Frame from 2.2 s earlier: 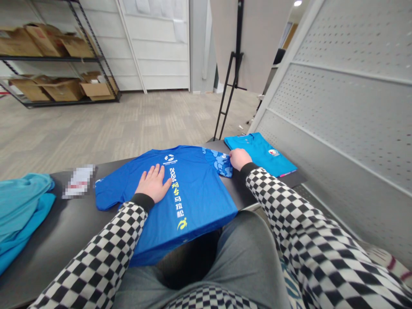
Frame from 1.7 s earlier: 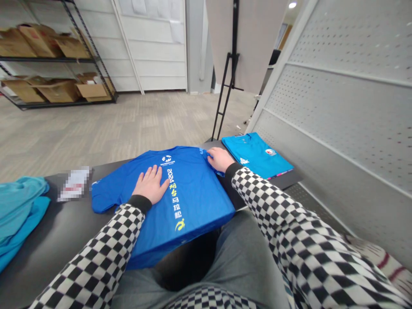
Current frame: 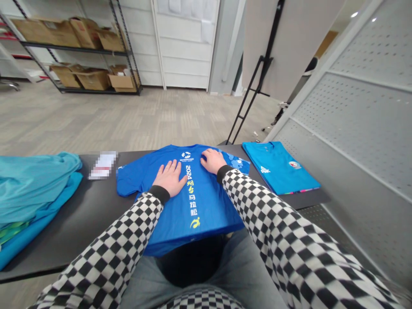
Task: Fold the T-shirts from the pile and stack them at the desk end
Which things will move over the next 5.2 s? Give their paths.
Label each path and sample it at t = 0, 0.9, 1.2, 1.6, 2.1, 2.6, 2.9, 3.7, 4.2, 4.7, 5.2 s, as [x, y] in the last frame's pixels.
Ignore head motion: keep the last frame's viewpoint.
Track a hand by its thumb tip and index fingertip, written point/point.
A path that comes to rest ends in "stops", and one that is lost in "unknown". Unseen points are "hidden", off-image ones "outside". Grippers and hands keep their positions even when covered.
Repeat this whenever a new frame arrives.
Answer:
smartphone with lit screen: [103, 165] [103, 165] [103, 165] [103, 165] [104, 163] [105, 162] [97, 163] [94, 165] stops
left hand: [186, 175]/[180, 163] [187, 176]/[180, 164] [163, 163]/[162, 155] [113, 170]/[114, 168] [119, 163]/[117, 166] [112, 170]/[97, 165] [105, 171]/[89, 164] [122, 172]/[119, 172] [117, 160]/[115, 159] [130, 189]/[130, 177] [131, 179]/[130, 169]

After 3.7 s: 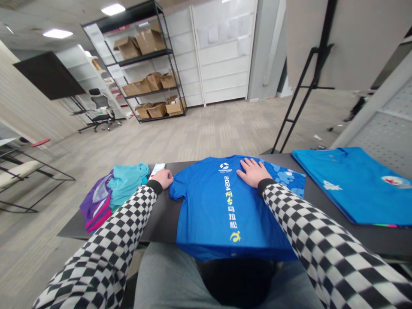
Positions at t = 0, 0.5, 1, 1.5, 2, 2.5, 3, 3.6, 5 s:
left hand: [173, 178]/[171, 179] [170, 169]/[169, 168] [178, 193]/[178, 183] [179, 185]/[178, 176] [182, 180]/[178, 176] [203, 176]/[199, 168] [217, 172]/[211, 162] [216, 169]/[210, 160] [229, 179]/[224, 166]

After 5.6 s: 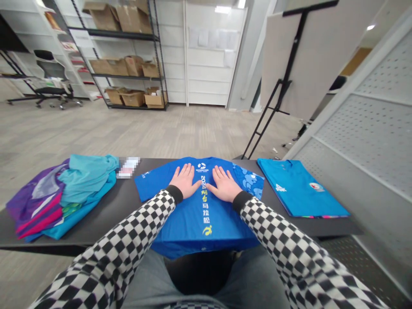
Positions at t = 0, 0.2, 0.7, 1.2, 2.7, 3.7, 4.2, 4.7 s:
left hand: [200, 181]/[193, 167] [194, 188]/[186, 173] [190, 196]/[182, 180] [190, 196]/[181, 179] [140, 200]/[157, 190] [136, 202]/[150, 190] [154, 220]/[156, 215] [152, 222]/[154, 214]
right hand: [206, 184]/[213, 169] [209, 190]/[217, 174] [213, 196]/[222, 179] [215, 196]/[223, 179] [266, 201]/[248, 189] [262, 205]/[244, 191] [245, 217]/[241, 212] [247, 220]/[243, 216]

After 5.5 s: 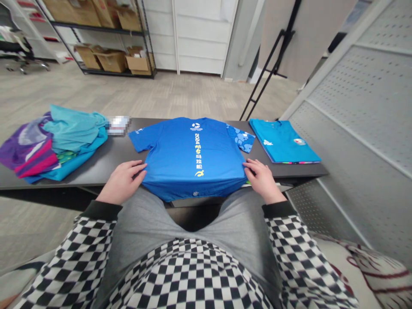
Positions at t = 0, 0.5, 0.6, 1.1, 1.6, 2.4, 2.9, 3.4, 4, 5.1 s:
left hand: [145, 172]/[148, 166] [160, 184]/[162, 169] [160, 184]/[163, 168] [184, 184]/[191, 164] [165, 185]/[167, 161] [183, 184]/[183, 158] [191, 153]/[191, 141] [204, 134]/[206, 127] [207, 138]/[209, 129] [207, 138]/[209, 129]
right hand: [246, 169]/[241, 165] [238, 177]/[231, 170] [236, 178]/[230, 169] [205, 185]/[197, 161] [223, 181]/[219, 158] [213, 182]/[212, 156] [214, 151]/[209, 142] [232, 116]/[217, 127] [221, 115]/[216, 138] [209, 133]/[218, 154]

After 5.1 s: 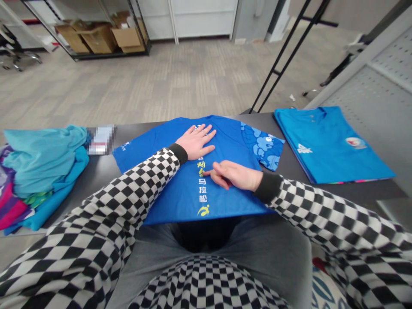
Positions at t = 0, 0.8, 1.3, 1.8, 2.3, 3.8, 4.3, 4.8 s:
left hand: [213, 147]/[216, 131] [214, 148]/[216, 131] [214, 147]/[216, 131] [214, 147]/[216, 131] [214, 147]/[215, 131] [221, 130]/[218, 118] [200, 130]/[197, 118] [161, 131]/[155, 118]
right hand: [215, 162]/[229, 187] [236, 181]/[236, 209] [233, 171]/[243, 192] [260, 237]/[270, 247] [255, 159]/[239, 172] [227, 134]/[226, 123] stops

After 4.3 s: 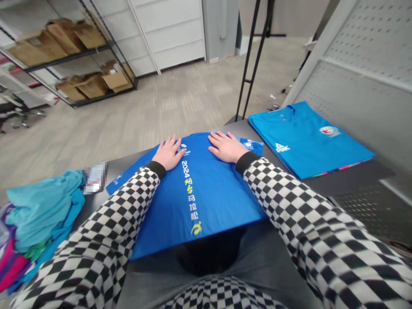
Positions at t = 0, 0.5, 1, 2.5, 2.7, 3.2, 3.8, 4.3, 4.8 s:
royal blue printed T-shirt: [190, 189] [190, 189] [190, 189] [190, 189] [190, 189] [190, 189] [197, 189] [191, 192] [180, 202]
left hand: [185, 150]/[181, 140] [149, 159]/[144, 148] [155, 173]/[147, 161] [192, 183]/[182, 163] [190, 183]/[179, 163] [143, 185]/[142, 172] [128, 206]/[129, 193] stops
right hand: [210, 148]/[208, 138] [210, 148]/[208, 138] [207, 150]/[209, 136] [191, 182]/[194, 158] [192, 182]/[196, 158] [229, 151]/[228, 146] [257, 143]/[260, 145] [236, 132]/[232, 132] [161, 157]/[161, 156]

